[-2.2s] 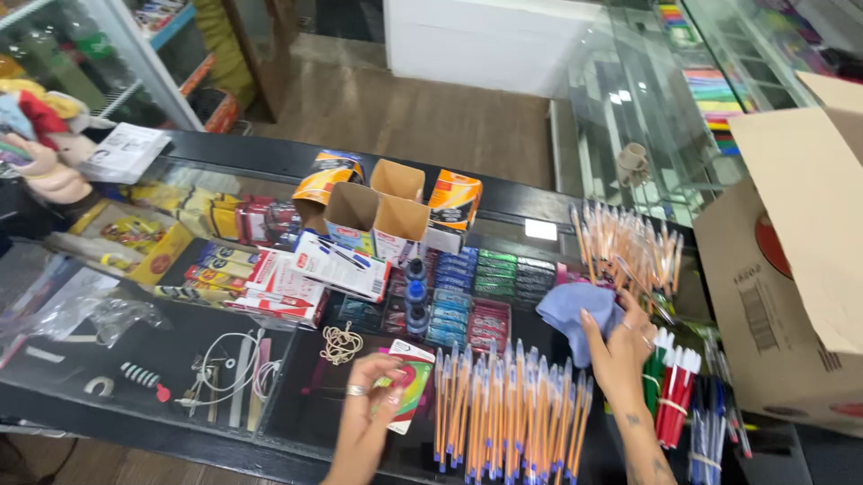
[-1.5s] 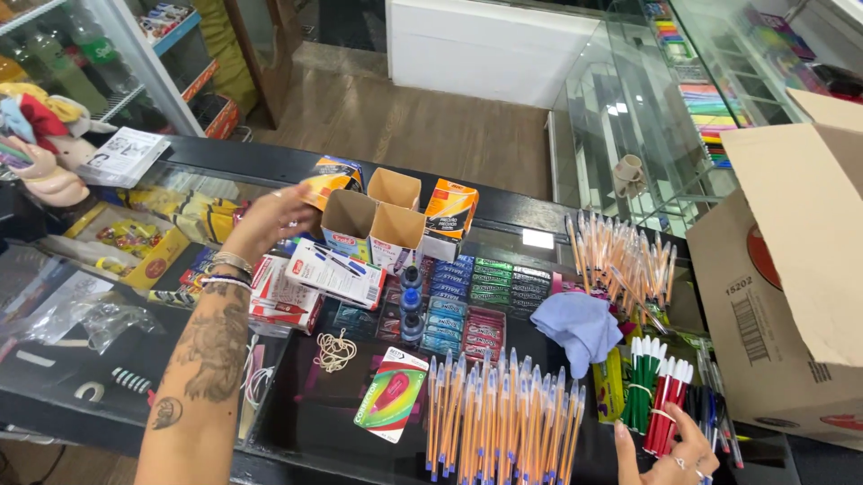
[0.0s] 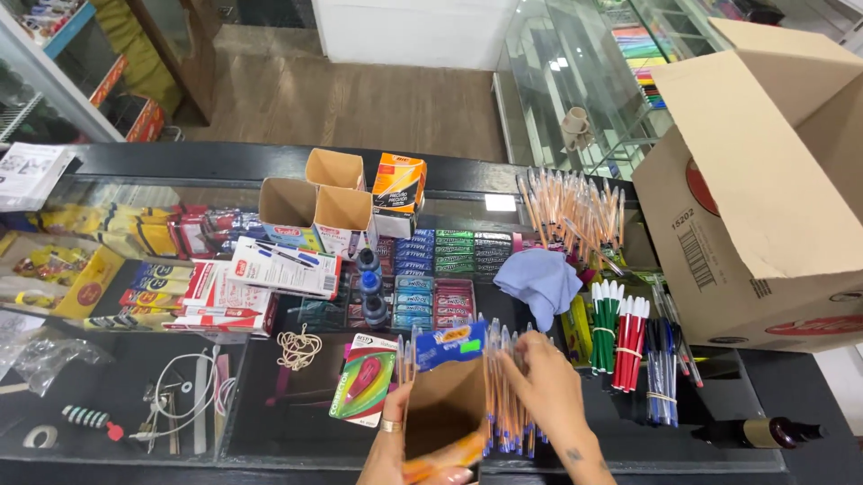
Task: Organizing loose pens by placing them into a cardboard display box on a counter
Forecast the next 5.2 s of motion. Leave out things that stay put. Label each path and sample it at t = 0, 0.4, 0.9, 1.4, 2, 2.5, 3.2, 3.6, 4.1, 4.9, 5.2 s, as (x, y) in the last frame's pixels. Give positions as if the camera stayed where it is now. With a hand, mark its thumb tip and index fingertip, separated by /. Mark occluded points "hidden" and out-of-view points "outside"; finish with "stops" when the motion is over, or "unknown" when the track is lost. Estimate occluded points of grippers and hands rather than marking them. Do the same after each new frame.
orange and blue BIC Cristal display box: (446, 407) (452, 424) (485, 394) (490, 393) (488, 447) (479, 435) (471, 397) (502, 435) (499, 437) (477, 412) (490, 424)
orange pen with clear blue cap: hidden (532, 372) (523, 434) (504, 428) hidden hidden (436, 440) (498, 473) (485, 461) (446, 412) (467, 418)
orange pen with clear blue cap: hidden hidden hidden hidden hidden hidden hidden hidden hidden (576, 389) (593, 413)
left hand: (468, 464)/(429, 381) (445, 437)/(415, 380) (490, 469)/(450, 348) (496, 460)/(456, 350) (493, 482)/(456, 386) (487, 481)/(454, 398) (471, 462)/(440, 373) outside/(470, 401) outside/(476, 407) (476, 454)/(443, 392) (492, 464)/(462, 401)
right hand: (498, 352)/(519, 360) (527, 344)/(522, 351) (539, 438)/(533, 408) (505, 423)/(496, 416) outside/(506, 457) (490, 391)/(480, 382) (593, 400)/(573, 357) (511, 397)/(512, 340) (521, 390)/(512, 300) (577, 367)/(583, 341) (606, 423)/(620, 406)

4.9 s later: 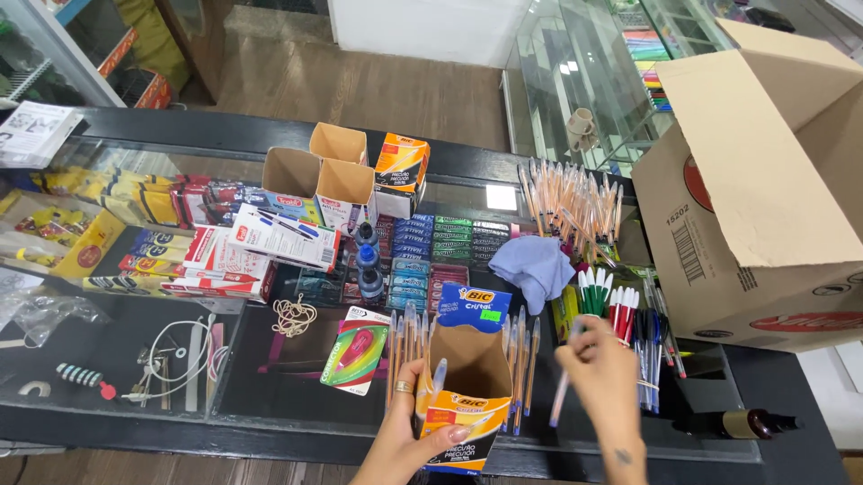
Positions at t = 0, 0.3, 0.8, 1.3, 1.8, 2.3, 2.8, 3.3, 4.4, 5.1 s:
orange and blue BIC Cristal display box: (467, 391) (479, 403) (479, 408) (480, 407) (477, 406) (468, 413) (444, 407) (467, 416) (475, 423) (474, 417)
orange pen with clear blue cap: (437, 385) (457, 392) (467, 397) (471, 402) (471, 406) (459, 413) (403, 420) (429, 439) (456, 438) (463, 430)
orange pen with clear blue cap: (565, 375) (579, 383) (499, 409) (488, 410) (483, 412) (466, 421) (416, 420) (442, 441) (469, 443) (476, 435)
orange pen with clear blue cap: hidden hidden hidden hidden hidden hidden (534, 368) (549, 376) (494, 443) (485, 441)
left hand: (464, 425)/(435, 368) (478, 435)/(453, 378) (479, 451)/(459, 382) (482, 451)/(457, 378) (478, 452)/(451, 374) (471, 452)/(440, 381) (444, 452)/(422, 379) (462, 473)/(448, 398) (473, 477)/(455, 399) (477, 469)/(446, 392)
right hand: (567, 353)/(575, 329) (591, 393)/(605, 377) (493, 418)/(480, 398) (504, 402)/(487, 396) (491, 407)/(496, 398) (474, 411)/(473, 404) (553, 354)/(558, 337) (547, 356)/(553, 365) (503, 447)/(496, 416) (491, 435)/(490, 421)

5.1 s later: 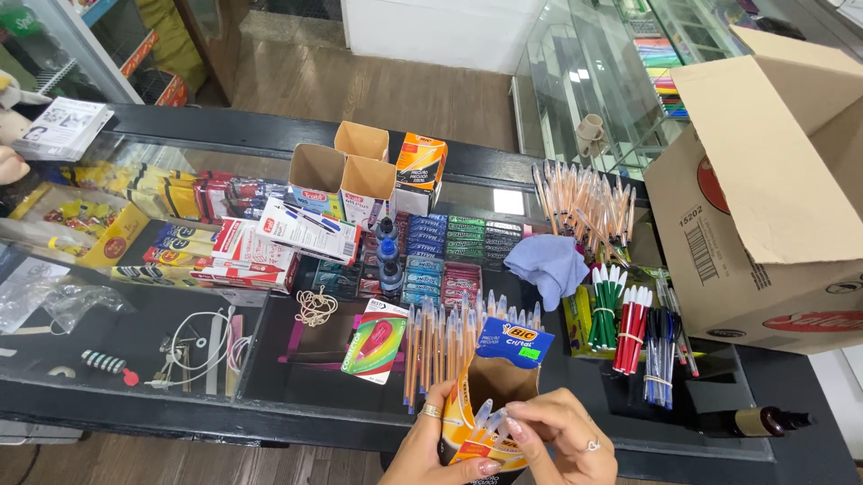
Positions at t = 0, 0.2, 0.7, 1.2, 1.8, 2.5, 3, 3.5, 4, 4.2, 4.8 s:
orange and blue BIC Cristal display box: (491, 407) (489, 405) (478, 404) (478, 399) (478, 386) (469, 394) (475, 391) (497, 392) (485, 382) (466, 383) (471, 384)
orange pen with clear blue cap: (480, 419) (478, 417) (452, 407) (445, 410) (447, 395) (448, 398) (453, 394) (468, 396) (451, 380) (434, 380) (444, 384)
orange pen with clear blue cap: (492, 424) (490, 421) (464, 410) (457, 411) (459, 397) (460, 400) (466, 395) (481, 396) (464, 382) (447, 384) (456, 386)
orange pen with clear blue cap: (504, 427) (501, 425) (476, 412) (469, 414) (471, 400) (472, 402) (479, 396) (494, 397) (477, 385) (460, 388) (467, 389)
orange pen with clear blue cap: hidden hidden hidden (537, 363) (605, 333) (495, 396) (493, 395) (509, 398) (491, 387) (474, 389) (479, 387)
left hand: (495, 455)/(462, 383) (492, 453)/(462, 384) (475, 445)/(454, 383) (475, 446)/(457, 385) (475, 433)/(455, 374) (474, 433)/(445, 370) (478, 430)/(450, 370) (499, 429)/(469, 373) (482, 424)/(464, 367) (465, 427)/(450, 368) (469, 428)/(453, 367)
right hand: (511, 421)/(510, 407) (505, 419)/(505, 405) (583, 361)/(570, 345) (529, 312)/(543, 327) (652, 323)/(652, 312) (494, 397)/(488, 376) (493, 397)/(492, 380) (520, 417)/(524, 410) (490, 400)/(493, 410) (468, 402)/(470, 409) (464, 405)/(470, 368)

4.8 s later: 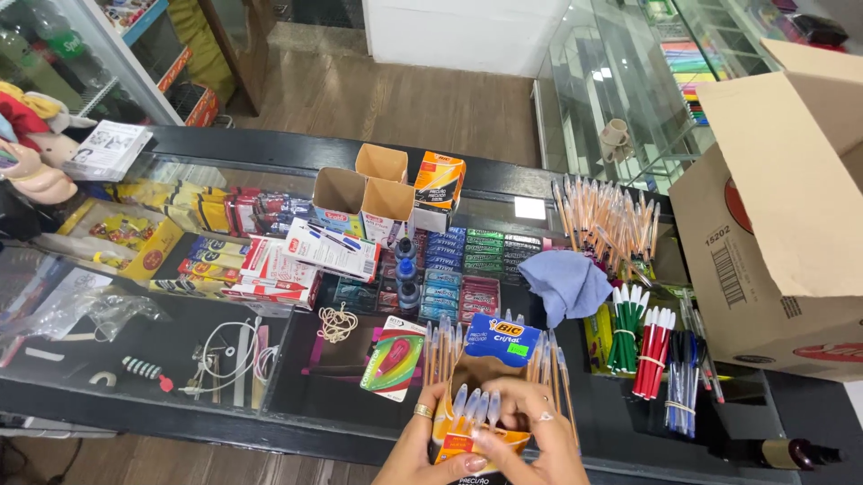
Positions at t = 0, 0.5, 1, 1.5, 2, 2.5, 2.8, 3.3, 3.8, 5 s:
orange and blue BIC Cristal display box: (485, 407) (504, 419) (506, 415) (500, 413) (513, 438) (516, 446) (520, 457) (519, 457) (515, 448) (458, 432)
orange pen with clear blue cap: (458, 406) (479, 414) (478, 413) (472, 403) (474, 437) outside outside outside outside (420, 444)
orange pen with clear blue cap: (471, 408) (491, 418) (490, 416) (485, 408) (490, 440) outside outside outside outside (434, 444)
orange pen with clear blue cap: (481, 411) (505, 420) (504, 418) (498, 410) (505, 441) outside outside outside outside (448, 445)
orange pen with clear blue cap: (494, 411) (518, 419) (517, 416) (510, 411) (519, 443) outside outside outside outside (461, 444)
left hand: (482, 453)/(468, 388) (506, 454)/(482, 390) (507, 456)/(483, 389) (498, 455)/(480, 392) (505, 484)/(470, 373) (499, 447)/(499, 431) outside/(493, 454) outside/(495, 454) (491, 438)/(492, 431) (457, 484)/(419, 391)
right hand: (478, 428)/(485, 390) (498, 430)/(521, 438) (498, 428)/(524, 440) (494, 429)/(494, 381) (504, 474)/(514, 384) outside/(543, 453) outside/(548, 471) outside/(553, 478) outside/(555, 464) (571, 401)/(586, 370)

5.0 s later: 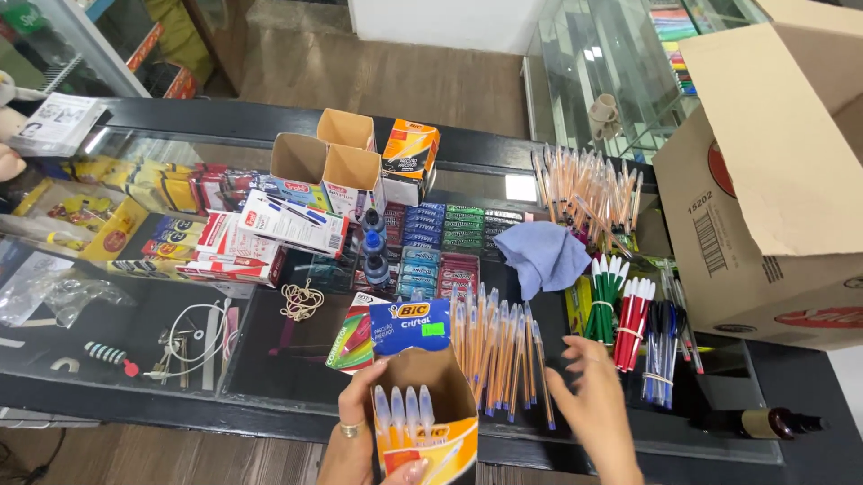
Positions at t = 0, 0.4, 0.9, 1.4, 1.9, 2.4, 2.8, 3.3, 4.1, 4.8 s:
orange and blue BIC Cristal display box: (423, 404) (427, 408) (446, 409) (453, 415) (452, 417) (457, 417) (455, 418) (427, 411) (439, 414) (434, 416)
orange pen with clear blue cap: (383, 418) (389, 424) (416, 416) (429, 420) (432, 420) (439, 419) (432, 419) (387, 409) (401, 416) (410, 424)
orange pen with clear blue cap: (398, 418) (404, 424) (430, 417) (441, 419) (446, 421) (451, 420) (444, 419) (399, 407) (414, 414) (424, 424)
orange pen with clear blue cap: (413, 418) (418, 422) (443, 417) (455, 419) (458, 422) (463, 423) (457, 420) (413, 406) (428, 413) (437, 425)
orange pen with clear blue cap: (426, 416) (431, 420) (456, 416) (467, 419) (470, 422) (477, 424) (469, 421) (427, 406) (440, 412) (450, 425)
orange pen with clear blue cap: (543, 375) (556, 355) (558, 412) (558, 408) (501, 415) (492, 425) (480, 424) (438, 407) (453, 412) (462, 428)
orange pen with clear blue cap: hidden hidden hidden hidden hidden hidden hidden (529, 352) (594, 394) (486, 417)
left hand: (420, 457)/(385, 364) (426, 459)/(389, 372) (448, 454)/(414, 366) (454, 461)/(429, 371) (453, 468)/(427, 374) (456, 460)/(433, 375) (447, 456)/(431, 378) (414, 436)/(405, 362) (426, 447)/(417, 370) (427, 454)/(411, 374)
right hand: (549, 373)/(564, 341) (556, 374)/(565, 340) (564, 411)/(539, 369) (568, 410)/(674, 381) (477, 437)/(524, 371) (476, 448)/(498, 391) (467, 453)/(486, 386) (538, 342)/(547, 330) (607, 369)/(686, 379) (480, 420)/(482, 362)

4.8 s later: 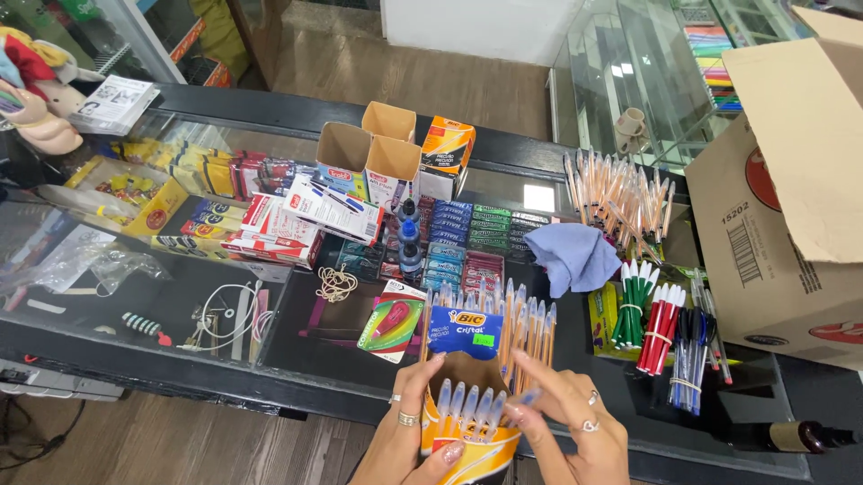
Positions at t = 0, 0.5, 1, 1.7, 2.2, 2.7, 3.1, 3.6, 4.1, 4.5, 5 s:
orange and blue BIC Cristal display box: (467, 401) (461, 406) (456, 406) (465, 412) (470, 409) (472, 407) (449, 399) (457, 398) (465, 399) stops
orange pen with clear blue cap: (442, 407) (436, 409) (426, 405) (440, 407) (440, 403) (447, 402) (415, 393) (429, 394) (438, 393) stops
orange pen with clear blue cap: (456, 408) (449, 410) (438, 405) (452, 407) (453, 405) (459, 404) (427, 392) (441, 395) (450, 394) stops
orange pen with clear blue cap: (469, 410) (462, 411) (452, 406) (464, 408) (465, 406) (471, 407) (439, 393) (453, 396) (462, 395) stops
orange pen with clear blue cap: (481, 411) (476, 412) (465, 406) (476, 408) (477, 407) (485, 409) (453, 395) (465, 397) (475, 396) stops
orange pen with clear blue cap: (495, 414) (488, 415) (478, 407) (488, 411) (491, 410) (498, 412) (465, 395) (477, 398) (487, 397) stops
orange pen with clear blue cap: (522, 403) (500, 416) (490, 408) (501, 413) (502, 412) (509, 416) (476, 396) (488, 399) (498, 398) stops
orange pen with clear blue cap: hidden hidden hidden hidden hidden hidden (548, 355) (550, 325) (578, 338) (584, 389) (528, 376)
left hand: (460, 435)/(443, 360) (451, 441)/(434, 360) (448, 435)/(431, 358) (452, 441)/(442, 364) (459, 438)/(449, 365) (460, 438)/(451, 362) (440, 426)/(426, 358) (451, 426)/(435, 361) (458, 424)/(444, 359) stops
right hand: (516, 405)/(521, 349) (511, 404)/(492, 384) (579, 338)/(571, 320) (487, 447)/(489, 380) (476, 457)/(479, 378) (461, 453)/(462, 376) (565, 330)/(560, 314) (505, 332)/(518, 351) (572, 341)/(562, 332) (597, 398)/(604, 355) (524, 393)/(550, 334)

